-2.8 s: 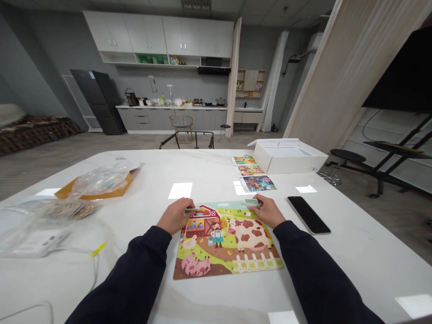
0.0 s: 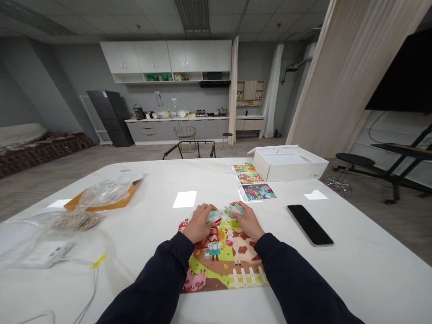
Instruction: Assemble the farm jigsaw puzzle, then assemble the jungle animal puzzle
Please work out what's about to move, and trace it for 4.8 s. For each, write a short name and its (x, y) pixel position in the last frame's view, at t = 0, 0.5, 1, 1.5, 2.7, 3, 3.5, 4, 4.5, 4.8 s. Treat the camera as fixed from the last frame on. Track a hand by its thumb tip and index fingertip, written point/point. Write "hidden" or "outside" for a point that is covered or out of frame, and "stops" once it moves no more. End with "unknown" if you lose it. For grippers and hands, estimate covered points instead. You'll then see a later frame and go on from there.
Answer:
stack of farm puzzle pieces: (214, 216) (217, 212) (194, 211) (211, 224) (200, 217) (206, 221) (188, 209) (202, 222) (181, 214) (187, 222)
left hand: (212, 224)/(217, 213) (224, 215)/(219, 209) (200, 210)/(199, 207) (216, 229)/(215, 221) (208, 217)/(207, 213) (213, 223)/(212, 219) (194, 208)/(194, 207) (206, 224)/(206, 219) (184, 212)/(185, 211) (189, 221)/(190, 218)
right hand: (232, 213)/(231, 207) (227, 209)/(226, 207) (253, 241)/(250, 215) (248, 215)/(254, 210) (226, 234)/(226, 218) (227, 227)/(231, 221) (213, 236)/(214, 222) (213, 225)/(217, 216) (198, 235)/(200, 229) (199, 229)/(198, 222)

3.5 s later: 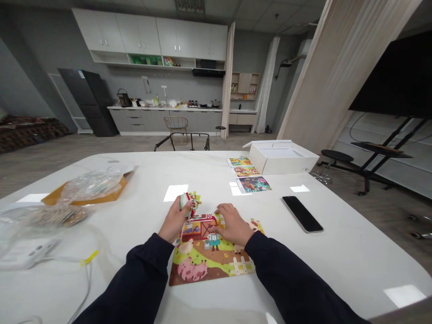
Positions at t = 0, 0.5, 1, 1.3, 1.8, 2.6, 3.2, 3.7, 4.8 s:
stack of farm puzzle pieces: (189, 202) (203, 214) (181, 207) (187, 214) (180, 215) (189, 224) (173, 223) (179, 228) (179, 215)
left hand: (196, 200)/(194, 199) (209, 216)/(207, 211) (185, 205)/(185, 203) (191, 213)/(191, 211) (185, 217)/(183, 214) (194, 230)/(196, 221) (180, 223)/(184, 218) (184, 234)/(186, 226) (183, 215)/(188, 206)
right hand: (213, 228)/(214, 214) (215, 216)/(217, 207) (198, 227)/(200, 221) (200, 221)/(198, 214) (188, 243)/(193, 228) (203, 222)/(196, 215) (185, 246)/(187, 227) (187, 243)/(188, 226) (199, 213)/(198, 219)

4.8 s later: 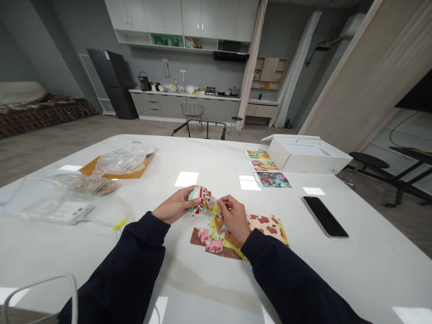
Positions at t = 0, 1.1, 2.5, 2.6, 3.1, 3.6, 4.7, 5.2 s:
stack of farm puzzle pieces: (200, 199) (200, 198) (208, 201) (209, 202) (214, 203) (218, 210) (221, 214) (217, 207)
left hand: (205, 199)/(208, 192) (204, 197)/(210, 193) (212, 201)/(214, 195) (211, 202)/(215, 197) (216, 203)/(218, 196) (223, 211)/(224, 206) (223, 215)/(226, 206) (219, 207)/(224, 202)
right hand: (219, 200)/(217, 206) (218, 201)/(223, 202) (213, 249)/(220, 239) (216, 235)/(221, 235) (231, 213)/(230, 201) (232, 209)/(235, 206) (235, 223)/(235, 208) (229, 265)/(230, 242)

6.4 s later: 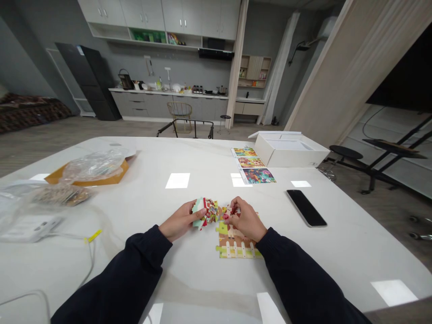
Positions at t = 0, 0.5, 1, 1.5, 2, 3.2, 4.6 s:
left hand: (209, 210)/(213, 206) (204, 203)/(207, 196) (211, 219)/(217, 209) (204, 204)/(209, 197) (206, 209)/(211, 200) (207, 208)/(213, 205) (213, 216)/(219, 205)
right hand: (225, 219)/(231, 210) (228, 249)/(226, 226) (223, 218)/(227, 213) (229, 265)/(229, 240) (220, 260)/(223, 237) (227, 234)/(225, 218) (231, 219)/(235, 209)

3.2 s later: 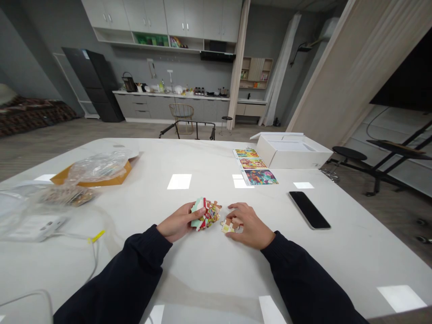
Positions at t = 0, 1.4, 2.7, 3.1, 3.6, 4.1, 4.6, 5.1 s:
stack of farm puzzle pieces: (205, 213) (213, 216) (218, 216) (213, 213) (212, 211) (213, 212) (219, 217) (213, 219)
cow-spotted puzzle piece: hidden hidden hidden (250, 218) (246, 236) (238, 240) hidden hidden
left hand: (209, 209)/(215, 206) (215, 217)/(220, 206) (220, 215)/(222, 209) (213, 209)/(215, 205) (213, 209)/(214, 203) (213, 210)/(215, 203) (225, 227)/(218, 203) (218, 235)/(216, 199)
right hand: (229, 236)/(227, 220) (233, 220)/(236, 211) (239, 201)/(231, 196) (252, 226)/(252, 213) (249, 241)/(248, 224) (240, 250)/(241, 230) (233, 198)/(217, 204) (214, 209)/(211, 201)

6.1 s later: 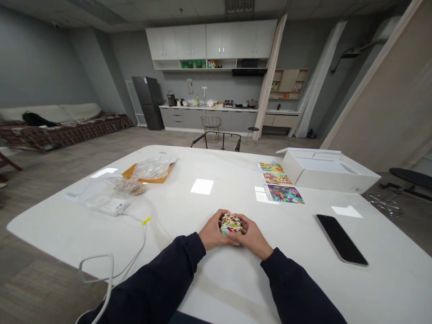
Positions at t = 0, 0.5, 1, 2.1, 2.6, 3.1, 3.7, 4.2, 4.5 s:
stack of farm puzzle pieces: (231, 224) (231, 220) (241, 219) (250, 213) (257, 211) (249, 215) (242, 225) (229, 212) (231, 219)
clear plastic bag: (152, 167) (152, 167) (152, 167) (216, 221) (237, 214) (237, 220) (240, 220) (228, 210) (233, 212)
left hand: (238, 247)/(231, 214) (235, 232)/(228, 210) (232, 225)/(221, 199) (205, 214)/(203, 206) (232, 206)/(232, 216) (236, 212)/(239, 222) (247, 222)/(252, 221) (208, 193)/(213, 191) (236, 229)/(229, 193)
right hand: (227, 235)/(229, 217) (231, 219)/(231, 212) (239, 215)/(235, 213) (255, 206)/(248, 206) (253, 212)/(252, 202) (243, 221)/(247, 202) (241, 226)/(233, 214) (237, 225)/(248, 192) (243, 217)/(242, 218)

